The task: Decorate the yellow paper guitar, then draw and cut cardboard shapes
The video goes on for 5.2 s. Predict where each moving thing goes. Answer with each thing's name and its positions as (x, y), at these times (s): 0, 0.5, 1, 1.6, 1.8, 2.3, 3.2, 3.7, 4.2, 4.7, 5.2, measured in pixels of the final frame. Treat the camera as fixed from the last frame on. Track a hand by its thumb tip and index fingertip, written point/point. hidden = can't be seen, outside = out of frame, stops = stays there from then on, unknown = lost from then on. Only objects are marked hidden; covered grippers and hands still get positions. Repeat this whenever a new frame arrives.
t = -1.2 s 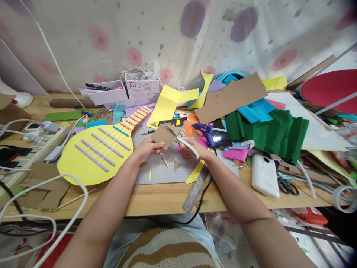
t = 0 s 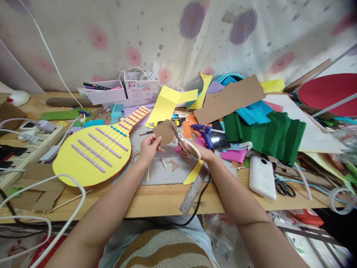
small brown cardboard piece: (165, 132) (166, 134) (164, 135) (164, 135) (164, 135) (163, 136) (166, 138) (164, 139) (161, 140) (166, 142) (163, 143)
left hand: (165, 137)/(160, 142) (165, 138)/(159, 143) (164, 138)/(158, 143) (162, 138)/(156, 143) (162, 138)/(156, 143) (160, 138)/(154, 142) (161, 139)/(157, 143) (160, 139)/(154, 144) (158, 138)/(154, 142) (162, 141)/(156, 145) (160, 140)/(156, 143)

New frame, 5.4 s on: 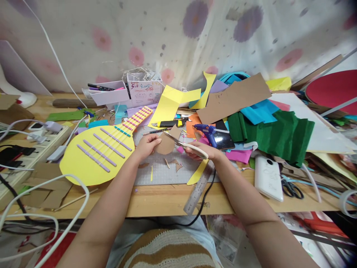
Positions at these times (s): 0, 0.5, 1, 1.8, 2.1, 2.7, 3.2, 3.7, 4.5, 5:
white-handled scissors: (185, 144) (186, 141) (185, 143) (186, 144) (186, 144) (184, 146) (186, 142) (189, 135) (182, 145) (181, 145)
small brown cardboard piece: (166, 143) (167, 134) (168, 138) (166, 139) (164, 140) (161, 141) (160, 140) (175, 143) (166, 135) (165, 136)
left hand: (163, 140)/(159, 143) (164, 134)/(163, 136) (170, 139)/(169, 139) (167, 141)/(166, 140) (166, 141)/(165, 141) (162, 139)/(159, 140) (159, 133)/(159, 134) (173, 142)/(170, 145) (164, 136)/(163, 136) (163, 137)/(162, 136)
right hand: (184, 149)/(189, 153) (185, 145)/(188, 150) (184, 148)/(186, 152) (183, 149)/(185, 152) (183, 150)/(186, 153) (182, 152)/(188, 154) (183, 150)/(187, 151) (177, 144)/(183, 143) (180, 153)/(182, 156) (178, 150)/(183, 156)

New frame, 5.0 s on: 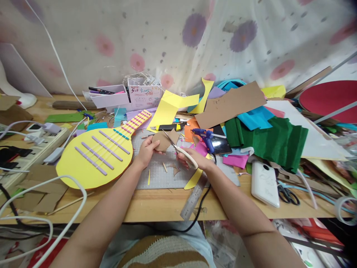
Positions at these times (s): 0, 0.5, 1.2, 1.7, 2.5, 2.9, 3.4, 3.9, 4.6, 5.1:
white-handled scissors: (179, 149) (179, 148) (180, 148) (180, 147) (182, 149) (182, 150) (184, 145) (187, 139) (186, 139) (176, 150)
small brown cardboard piece: (163, 140) (162, 140) (166, 142) (166, 142) (165, 144) (162, 147) (163, 145) (174, 143) (167, 135) (162, 134)
left hand: (161, 141)/(161, 140) (161, 141)/(160, 139) (168, 144)/(165, 143) (166, 145)/(165, 141) (165, 146)/(165, 142) (163, 148)/(163, 145) (164, 148)/(163, 146) (172, 151)/(169, 140) (166, 141)/(162, 143) (162, 138)/(161, 138)
right hand: (176, 154)/(181, 160) (174, 156)/(179, 157) (178, 154)/(184, 157) (178, 153)/(185, 155) (179, 155)/(185, 158) (179, 157)/(186, 159) (182, 150)/(187, 154) (175, 145)/(182, 146) (178, 143)/(182, 147) (174, 158)/(177, 162)

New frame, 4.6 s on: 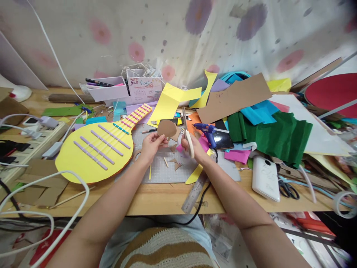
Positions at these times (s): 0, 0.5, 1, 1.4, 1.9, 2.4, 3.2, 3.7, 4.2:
white-handled scissors: (187, 134) (177, 145) (176, 144) (176, 144) (176, 143) (179, 145) (182, 143) (177, 145) (178, 146)
left hand: (167, 135)/(163, 138) (164, 132)/(162, 132) (166, 133)/(164, 134) (166, 134)/(165, 133) (165, 134)/(165, 133) (157, 129)/(157, 133) (159, 130)/(155, 132) (161, 132)/(157, 134) (161, 132)/(156, 134)
right hand: (180, 138)/(184, 142) (176, 153)/(178, 157) (174, 152)/(175, 155) (174, 151)/(175, 156) (172, 153)/(180, 154) (177, 152)/(182, 155) (184, 153)/(180, 156) (177, 153)/(175, 157) (177, 153)/(178, 158)

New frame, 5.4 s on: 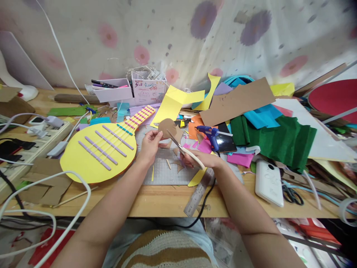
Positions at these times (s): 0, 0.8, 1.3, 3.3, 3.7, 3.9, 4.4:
white-handled scissors: (184, 150) (193, 135) (185, 137) (195, 138) (188, 145) (186, 148) (182, 147)
small brown cardboard piece: (168, 130) (176, 140) (175, 138) (164, 135) (162, 133) (163, 133) (166, 136)
left hand: (163, 131)/(159, 135) (176, 149)/(176, 147) (175, 147)/(172, 151) (168, 135)/(166, 132) (167, 133)/(165, 133) (167, 133)/(165, 132) (172, 136)/(169, 134)
right hand: (184, 158)/(188, 162) (179, 145)/(186, 140) (177, 145)/(184, 141) (188, 147)/(194, 145) (185, 153)/(186, 155) (187, 155)/(185, 161) (182, 153)/(179, 160)

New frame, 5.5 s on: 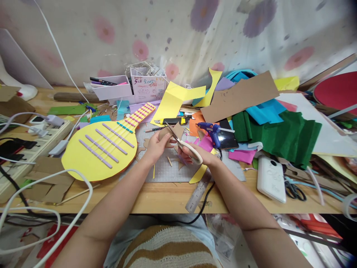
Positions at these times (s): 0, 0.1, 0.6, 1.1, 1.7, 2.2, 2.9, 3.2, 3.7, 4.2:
left hand: (172, 133)/(170, 132) (173, 133)/(170, 132) (173, 133)/(171, 134) (175, 135)/(173, 137) (174, 135)/(171, 138) stops
right hand: (182, 148)/(182, 154) (182, 148)/(182, 154) (183, 148)/(185, 154) (184, 149)/(180, 153) (186, 148)/(185, 154) (188, 150)/(187, 154) (189, 150)/(184, 157) (187, 149)/(185, 156) stops

